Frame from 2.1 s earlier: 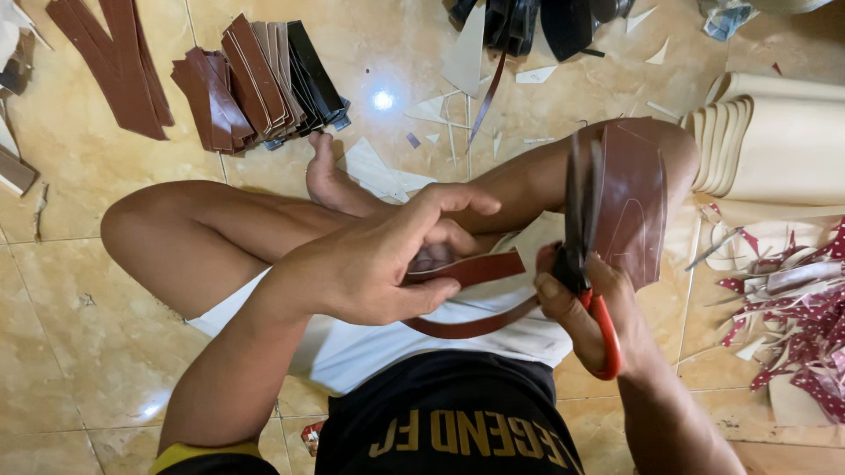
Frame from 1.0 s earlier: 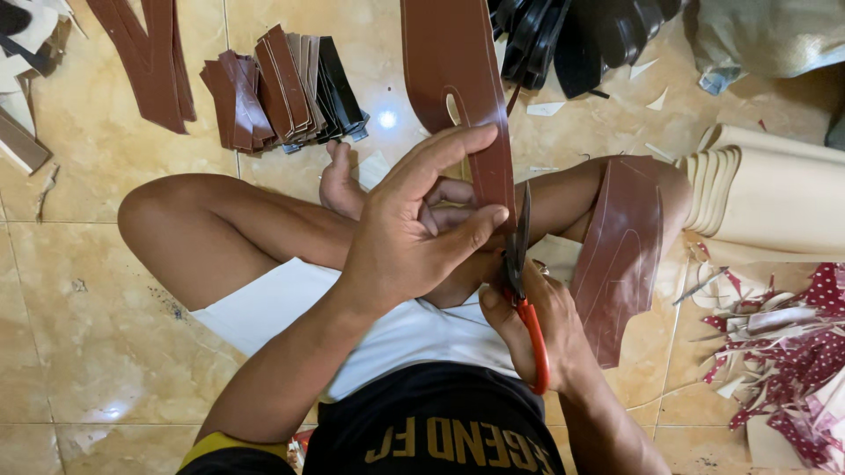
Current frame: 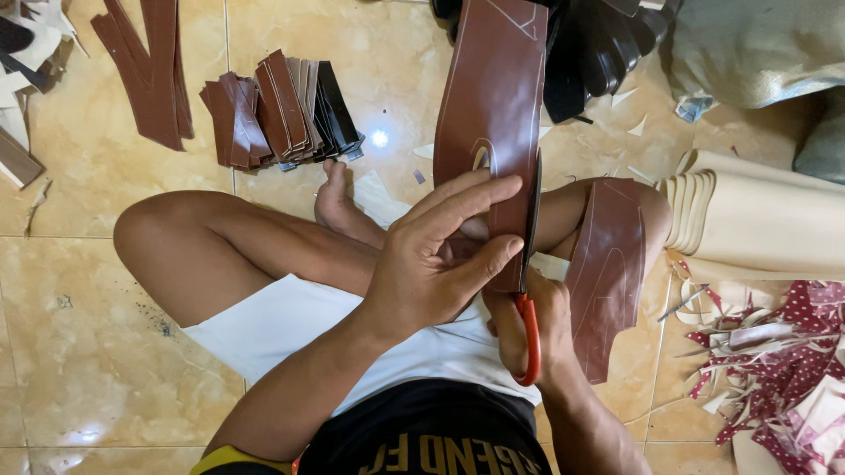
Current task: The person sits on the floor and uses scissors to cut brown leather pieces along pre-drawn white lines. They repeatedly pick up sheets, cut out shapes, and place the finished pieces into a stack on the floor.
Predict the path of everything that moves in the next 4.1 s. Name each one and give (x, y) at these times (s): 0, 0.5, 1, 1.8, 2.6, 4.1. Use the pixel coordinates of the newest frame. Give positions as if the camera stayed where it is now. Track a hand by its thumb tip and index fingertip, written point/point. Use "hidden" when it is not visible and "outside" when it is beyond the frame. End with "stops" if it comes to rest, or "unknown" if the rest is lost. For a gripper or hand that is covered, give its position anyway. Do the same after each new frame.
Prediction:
red-handled scissors: (524, 274) (512, 316) (521, 280) (526, 301) (520, 292) (509, 301)
brown leather piece with slot: (491, 132) (447, 166) (466, 185) (484, 218) (480, 259) (480, 176)
left hand: (513, 248)/(512, 183) (457, 191)/(448, 112) (491, 219)/(482, 157) (495, 240)/(500, 190) (481, 255)/(481, 259) (461, 208)/(461, 174)
right hand: (497, 288)/(496, 298) (484, 327)/(484, 346) (493, 310)/(493, 297) (487, 298)/(485, 313) (501, 302)/(520, 324) (491, 317)/(508, 333)

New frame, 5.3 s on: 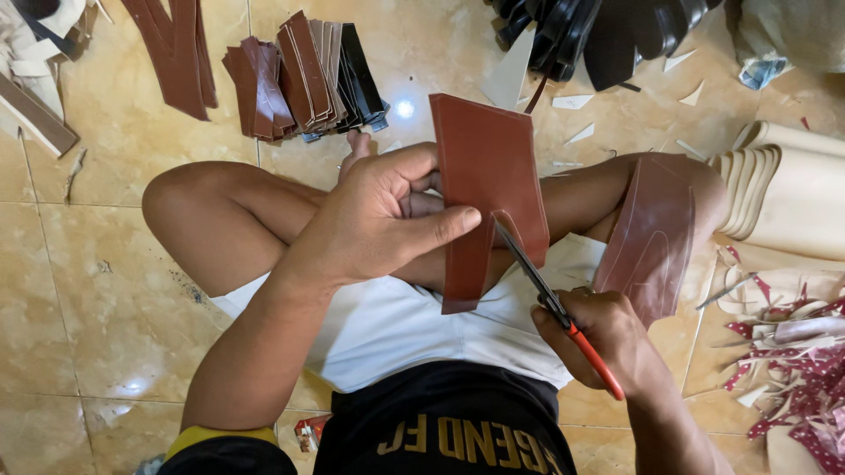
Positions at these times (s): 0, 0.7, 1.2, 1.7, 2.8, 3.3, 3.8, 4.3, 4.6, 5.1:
red-handled scissors: (554, 307) (556, 287) (588, 288) (700, 303) (584, 297) (605, 313) (577, 307) (555, 303) (558, 295) (562, 305)
brown leather piece with slot: (488, 185) (196, 66) (151, 48) (230, 58) stops
brown leather sheet with white lines: (650, 240) (650, 240) (650, 240) (628, 263) (554, 262) (573, 277) (537, 150) (526, 161) (534, 171) (546, 187)
right hand: (542, 317)/(572, 335) (531, 298)/(544, 290) (566, 295)/(582, 291) (661, 298)/(673, 294) (559, 314)/(578, 298) (587, 314)/(592, 331) (552, 312)/(551, 315) (530, 312)/(535, 297) (527, 301)/(539, 297) (536, 306)/(545, 336)

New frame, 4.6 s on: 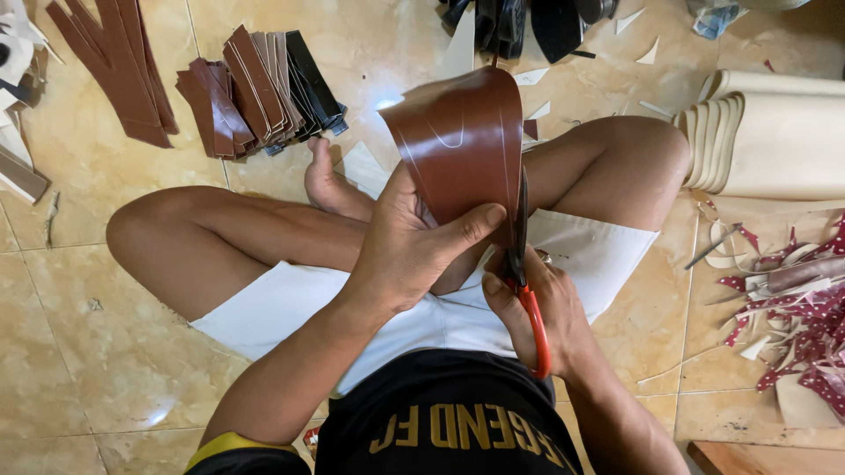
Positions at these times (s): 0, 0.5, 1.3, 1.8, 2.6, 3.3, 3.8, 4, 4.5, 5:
red-handled scissors: (519, 268) (527, 277) (534, 263) (534, 241) (539, 220) (645, 201) (525, 253) (504, 267) (507, 264) (490, 260)
brown leather sheet with white lines: (459, 142) (467, 155) (466, 120) (466, 146) (477, 167) (475, 237) (416, 111) (367, 111) (439, 107) (481, 90)
left hand: (499, 210)/(479, 159) (447, 168)/(491, 136) (497, 226)/(503, 190) (483, 209)/(484, 186) (480, 214)/(483, 184) (406, 251)/(446, 222) (451, 192)/(450, 159) (458, 183)/(458, 161) (448, 172)/(422, 110) (461, 186)/(454, 109)
right hand: (487, 279)/(502, 273) (500, 282)/(515, 311) (504, 285)/(510, 294) (496, 282)/(499, 247) (504, 232)/(504, 222) (588, 229)/(565, 228) (494, 265)/(487, 267) (475, 280)/(481, 266) (476, 269)/(482, 294) (463, 273)/(471, 266)

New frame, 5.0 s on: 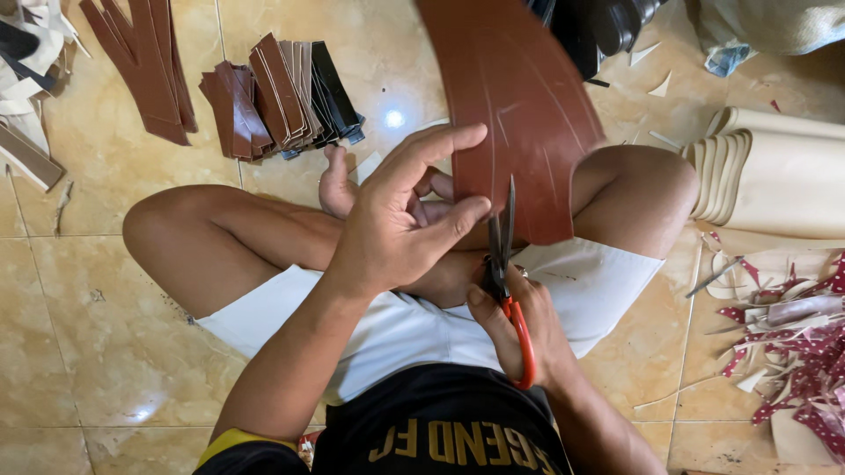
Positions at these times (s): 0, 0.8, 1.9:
red-handled scissors: (500, 280) (504, 282) (514, 252)
left hand: (482, 206)/(482, 133) (483, 194)/(475, 94) (496, 219)/(486, 129)
right hand: (473, 290)/(480, 284) (477, 288)/(486, 311) (481, 277)/(490, 263)

